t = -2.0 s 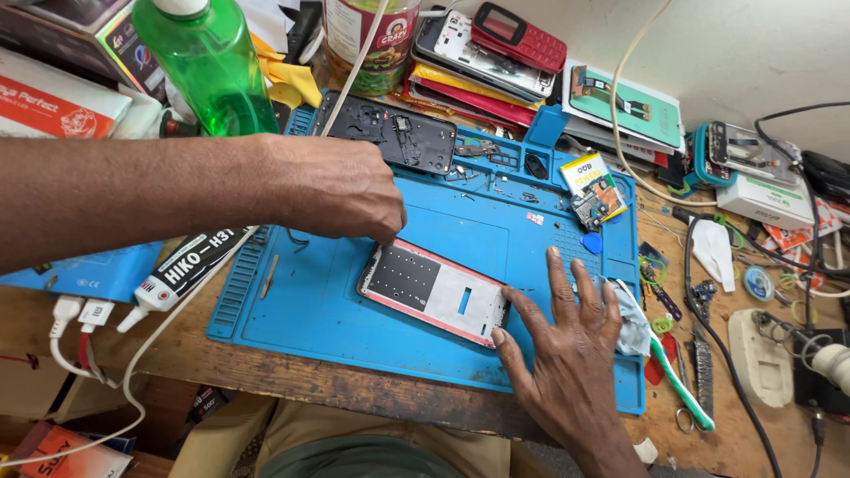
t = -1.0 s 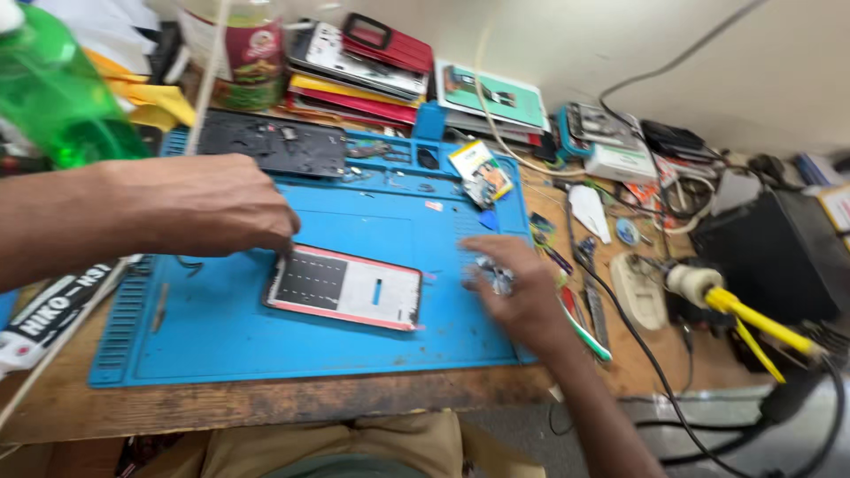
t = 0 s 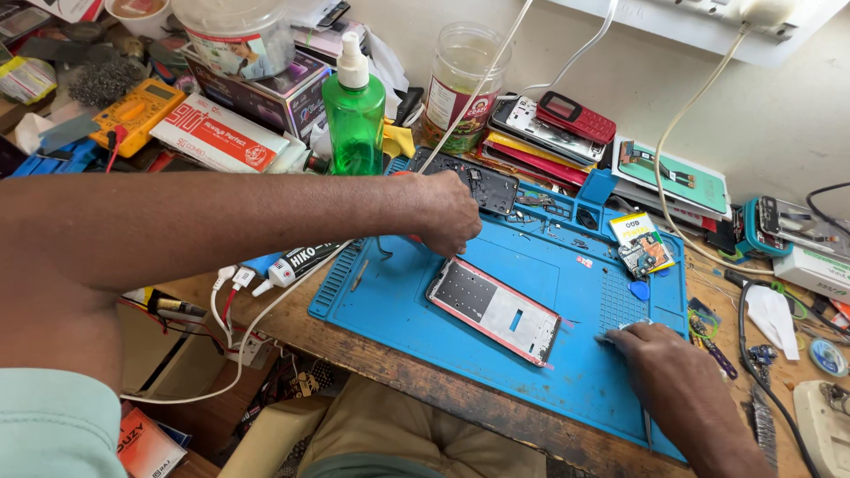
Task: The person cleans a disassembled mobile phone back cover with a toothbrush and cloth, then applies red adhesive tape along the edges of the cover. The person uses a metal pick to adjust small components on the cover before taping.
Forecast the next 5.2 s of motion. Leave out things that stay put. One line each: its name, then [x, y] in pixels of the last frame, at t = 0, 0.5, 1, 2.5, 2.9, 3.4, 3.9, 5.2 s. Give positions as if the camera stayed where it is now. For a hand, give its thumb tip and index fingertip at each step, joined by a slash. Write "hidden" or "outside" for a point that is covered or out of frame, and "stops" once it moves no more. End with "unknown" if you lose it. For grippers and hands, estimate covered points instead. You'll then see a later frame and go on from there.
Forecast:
roll of red adhesive tape: [414, 238] [416, 235] [418, 232] [397, 178] stops
small metal blade: [603, 339] [512, 294] [460, 334] [460, 259] hidden hidden hidden hidden
left hand: [451, 250]/[440, 231] [442, 239]/[442, 238] [445, 234]/[452, 235] [436, 245]/[436, 240] [431, 242]/[432, 238] [430, 242]/[435, 238] [431, 241]/[432, 237] [438, 244]/[433, 240]
right hand: [626, 354]/[608, 331] [524, 293]/[513, 281] [485, 343]/[470, 329] [468, 261]/[469, 253] [460, 263]/[457, 260] [459, 256]/[459, 262] [460, 251]/[454, 256] [458, 257]/[463, 270]

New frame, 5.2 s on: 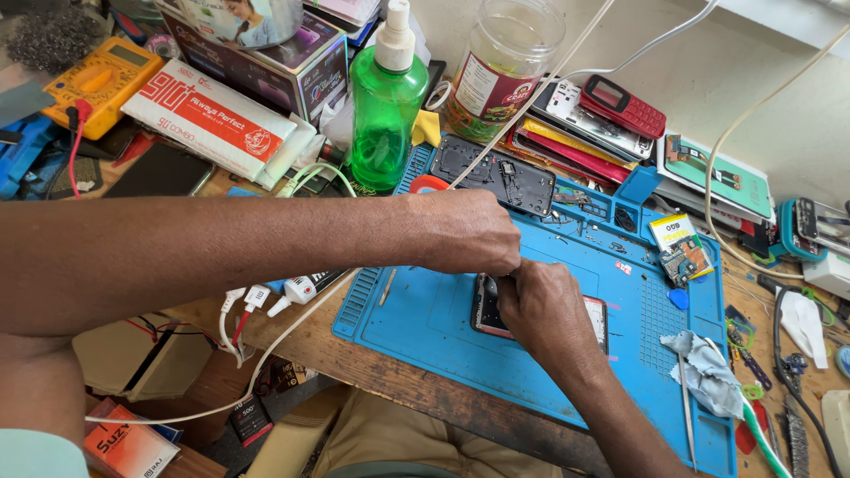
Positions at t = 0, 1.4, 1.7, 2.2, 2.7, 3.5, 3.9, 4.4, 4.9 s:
phone frame with red-taped edges: [521, 319] [521, 319] [521, 319] [521, 319] [521, 319] [521, 319] [532, 324] [544, 328] [544, 328]
roll of red adhesive tape: [429, 187] hidden hidden hidden hidden [706, 346] [682, 368] [546, 442] [505, 375]
left hand: [481, 260]/[475, 256] [514, 299]/[513, 279] [556, 363]/[572, 332] [526, 377]/[554, 345] [555, 369]/[562, 351] [475, 351]/[503, 248] [459, 317]/[508, 242] outside/[556, 428] [498, 383]/[493, 361]
right hand: [503, 275]/[506, 288] [650, 353]/[660, 331] [582, 373]/[554, 361] [560, 369]/[548, 373] [551, 353]/[553, 368] [771, 339]/[780, 323] [753, 378]/[761, 366] [578, 451]/[581, 427] [532, 398]/[540, 362]

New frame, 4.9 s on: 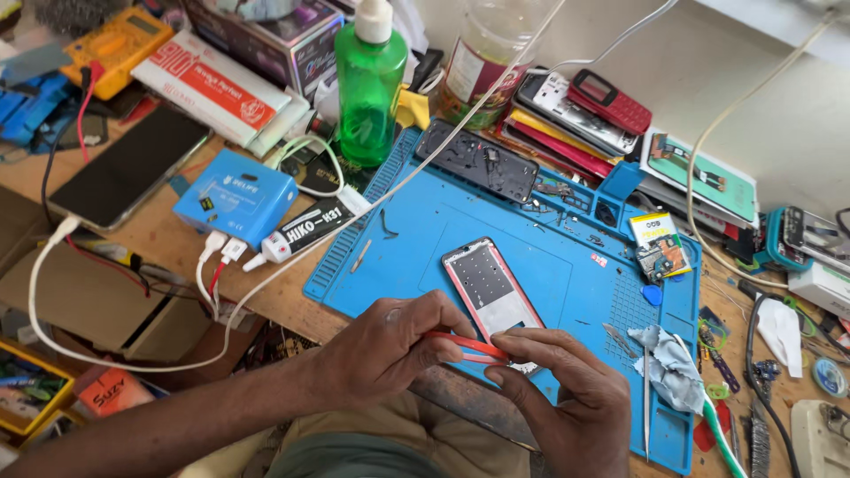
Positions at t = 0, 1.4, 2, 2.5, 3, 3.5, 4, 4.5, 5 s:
roll of red adhesive tape: [467, 349] [436, 322] [431, 305] [432, 302] [408, 276] [391, 257] stops
left hand: [455, 353]/[457, 336] [455, 377]/[450, 345] [455, 371]/[466, 342] [457, 357]/[467, 332] [435, 263]/[445, 259] [434, 255]/[438, 256] stops
right hand: [494, 375]/[503, 340] [491, 359]/[492, 328] [498, 348]/[507, 317] [498, 331]/[508, 293] [503, 239]/[513, 205] [503, 242]/[508, 206] [497, 238]/[500, 209] stops

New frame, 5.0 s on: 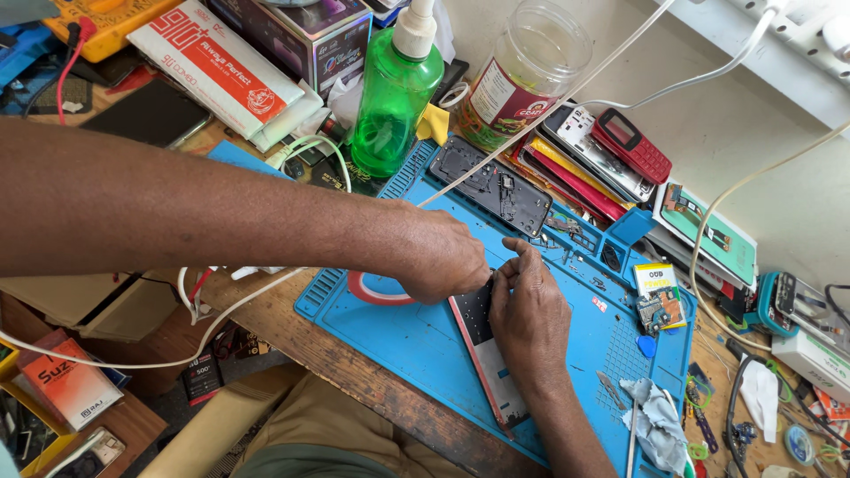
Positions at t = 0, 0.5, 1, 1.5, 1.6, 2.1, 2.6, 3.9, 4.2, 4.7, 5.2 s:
roll of red adhesive tape: [385, 279] [382, 280] [377, 278] [364, 283] [364, 281] [361, 285] stops
left hand: [427, 282]/[439, 284] [429, 284]/[435, 288] [417, 283]/[429, 285] [406, 289]/[434, 296] [404, 290]/[433, 296] [402, 291]/[440, 295] [401, 293]/[443, 298] [397, 293]/[448, 296] [397, 294]/[447, 297] [402, 297]/[452, 297] [400, 294]/[443, 298]
right hand: [501, 276]/[509, 243] [501, 273]/[507, 245] [499, 274]/[502, 250] [498, 274]/[504, 251] [498, 274]/[505, 251] [496, 275]/[503, 253] [495, 276]/[501, 253] [498, 277]/[503, 252] [500, 278]/[508, 246] [522, 279]/[529, 253] [494, 322]/[473, 287]

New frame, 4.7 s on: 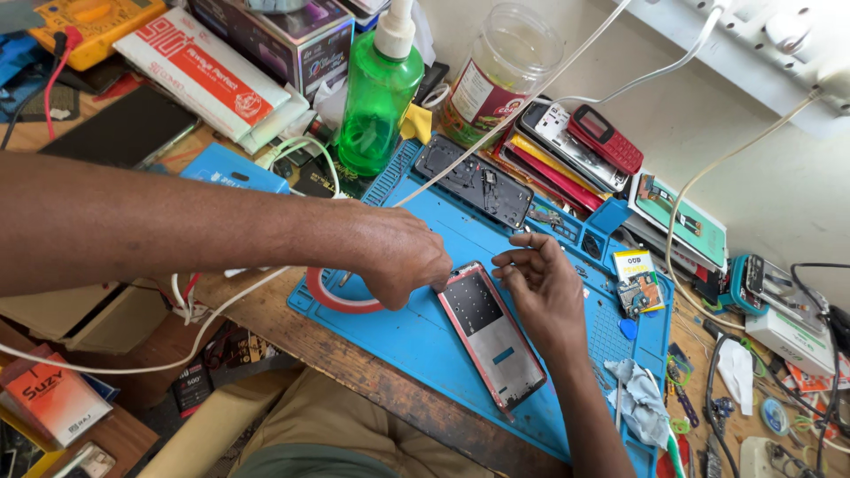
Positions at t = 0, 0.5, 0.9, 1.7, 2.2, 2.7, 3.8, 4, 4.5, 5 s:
small metal blade: [600, 376] [600, 376] [600, 376] [600, 376] hidden hidden [440, 278] [439, 279] stops
left hand: [389, 287]/[437, 287] [387, 284]/[430, 288] [387, 279]/[432, 290] [420, 298]/[444, 281] [423, 300]/[439, 280] [418, 303]/[440, 283] [412, 286]/[421, 285] [412, 284]/[425, 285] [405, 278]/[428, 284] [403, 283]/[424, 282]
right hand: [505, 267]/[511, 242] [479, 309]/[458, 276] [478, 314]/[455, 273] [636, 348]/[635, 332] [610, 377]/[601, 350] [604, 376]/[595, 346] [460, 300]/[449, 281] [457, 300]/[446, 281] [454, 300]/[439, 283] [452, 299]/[436, 286]

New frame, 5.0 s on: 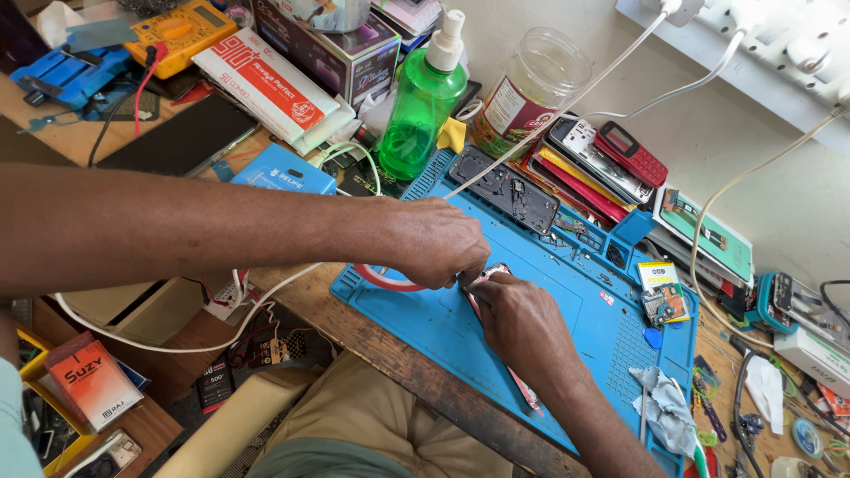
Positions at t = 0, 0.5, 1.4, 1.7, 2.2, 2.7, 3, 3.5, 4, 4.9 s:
roll of red adhesive tape: [392, 267] [393, 272] [383, 273] [372, 276] [436, 297] [471, 306] stops
small metal blade: [466, 283] [477, 277] hidden hidden [551, 287] [522, 300] [523, 299] hidden hidden [523, 298]
left hand: [439, 285]/[458, 285] [434, 283]/[449, 282] [424, 286]/[445, 288] [418, 299]/[440, 295] [484, 312]/[496, 282] [512, 310]/[505, 284] [513, 298]/[506, 284] [490, 308]/[491, 289] [486, 307]/[500, 295] [476, 293]/[486, 280]
right hand: [484, 303]/[469, 290] [483, 299]/[465, 286] [478, 303]/[465, 296] [485, 310]/[469, 301] [551, 324]/[543, 300] [504, 330]/[506, 311] [497, 334]/[510, 314] [526, 333]/[515, 341] [510, 335]/[499, 339] [497, 333]/[513, 311]

